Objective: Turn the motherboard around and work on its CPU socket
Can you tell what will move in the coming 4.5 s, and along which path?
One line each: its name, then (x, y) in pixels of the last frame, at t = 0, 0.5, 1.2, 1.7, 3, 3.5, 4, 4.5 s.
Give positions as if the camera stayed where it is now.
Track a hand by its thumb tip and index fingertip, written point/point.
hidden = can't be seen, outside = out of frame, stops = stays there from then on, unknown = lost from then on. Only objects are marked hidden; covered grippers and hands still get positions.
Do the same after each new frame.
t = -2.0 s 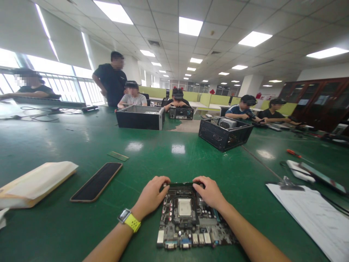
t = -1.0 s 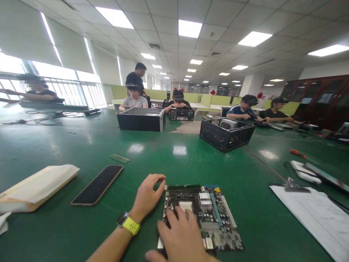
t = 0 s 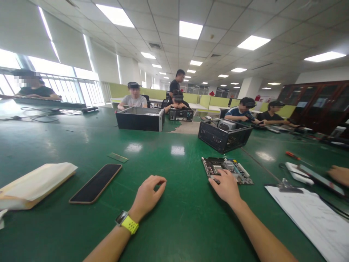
black computer motherboard: (226, 170) (197, 203) (195, 212) stops
left hand: (165, 184)/(167, 184) (172, 191)/(174, 180) (167, 195)/(175, 181) (168, 195)/(177, 185) (171, 195)/(176, 185) (171, 195)/(176, 186) (172, 196)/(176, 187) (167, 188)/(169, 184)
right hand: (210, 179)/(212, 180) (189, 187)/(187, 182) (200, 185)/(196, 185) (199, 185)/(193, 185) (199, 183)/(193, 181) (199, 183)/(192, 182) (198, 185)/(191, 183) (181, 197)/(180, 189)

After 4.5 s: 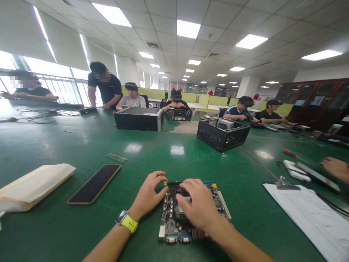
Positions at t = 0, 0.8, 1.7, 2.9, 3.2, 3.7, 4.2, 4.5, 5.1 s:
black computer motherboard: (193, 211) (228, 165) (189, 212) stops
left hand: (166, 188)/(168, 184) (162, 186)/(164, 184) (171, 194)/(173, 177) (165, 188)/(167, 188) (166, 187)/(167, 188) (165, 188)/(167, 188) stops
right hand: (179, 196)/(178, 188) (215, 170)/(216, 167) (173, 211)/(169, 206) (190, 185)/(185, 185) stops

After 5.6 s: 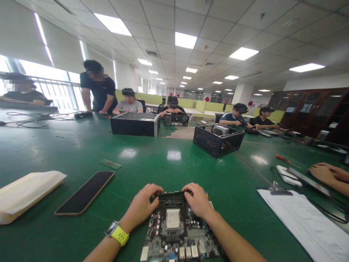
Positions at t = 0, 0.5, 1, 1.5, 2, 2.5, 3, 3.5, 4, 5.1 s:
black computer motherboard: (183, 224) (183, 225) (183, 224) (184, 225) (183, 225) (183, 225) (184, 225) (184, 225) (189, 217) (206, 189)
left hand: (158, 198)/(163, 195) (157, 197)/(164, 194) (155, 197)/(162, 192) (155, 195)/(161, 190) (155, 193)/(161, 188) (156, 197)/(162, 191) (157, 197)/(162, 192) (154, 186)/(155, 182) (153, 186)/(153, 183) (158, 190)/(160, 188)
right hand: (187, 193)/(182, 194) (188, 193)/(183, 194) (188, 193)/(183, 194) (186, 193)/(183, 195) (186, 193)/(183, 194) (186, 194)/(182, 194) (186, 194)/(183, 195) (159, 229)/(166, 199) (146, 252)/(154, 223) (184, 201)/(186, 197)

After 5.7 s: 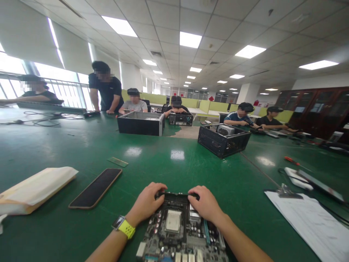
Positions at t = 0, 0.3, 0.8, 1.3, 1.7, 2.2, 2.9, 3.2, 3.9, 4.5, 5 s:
black computer motherboard: (184, 227) (185, 228) (184, 228) (184, 228) (184, 228) (184, 227) (187, 223) (188, 222) (232, 175) (193, 227) (193, 229)
left hand: (162, 197)/(167, 191) (160, 197)/(165, 195) (161, 196)/(166, 194) (161, 196)/(166, 193) (161, 193)/(166, 191) (159, 183)/(162, 186) (160, 182)/(161, 188) (161, 183)/(161, 189) (161, 184)/(161, 189) (170, 204)/(174, 185) (165, 197)/(168, 198)
right hand: (191, 197)/(188, 195) (192, 195)/(188, 196) (191, 195)/(188, 198) (191, 195)/(188, 197) (191, 197)/(187, 197) (170, 216)/(172, 201) (154, 243)/(157, 230) (147, 243)/(156, 228) (216, 181)/(218, 179) (177, 209)/(176, 202) (194, 196)/(191, 197)

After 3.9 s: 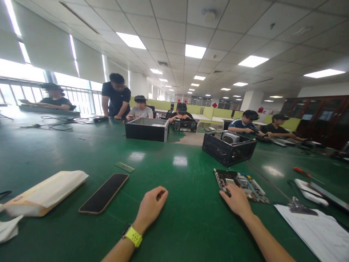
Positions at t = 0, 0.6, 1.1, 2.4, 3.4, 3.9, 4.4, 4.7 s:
black computer motherboard: (239, 186) (201, 240) (201, 242) (223, 202) (202, 225) (199, 238) stops
left hand: (168, 192)/(168, 197) (177, 213)/(180, 193) (172, 205)/(175, 206) (170, 196)/(170, 197) (176, 211)/(179, 195) (172, 206)/(173, 206) stops
right hand: (223, 191)/(225, 189) (184, 219)/(183, 211) (201, 206)/(197, 207) (196, 207)/(198, 194) (200, 200)/(202, 188) (202, 205)/(200, 205) stops

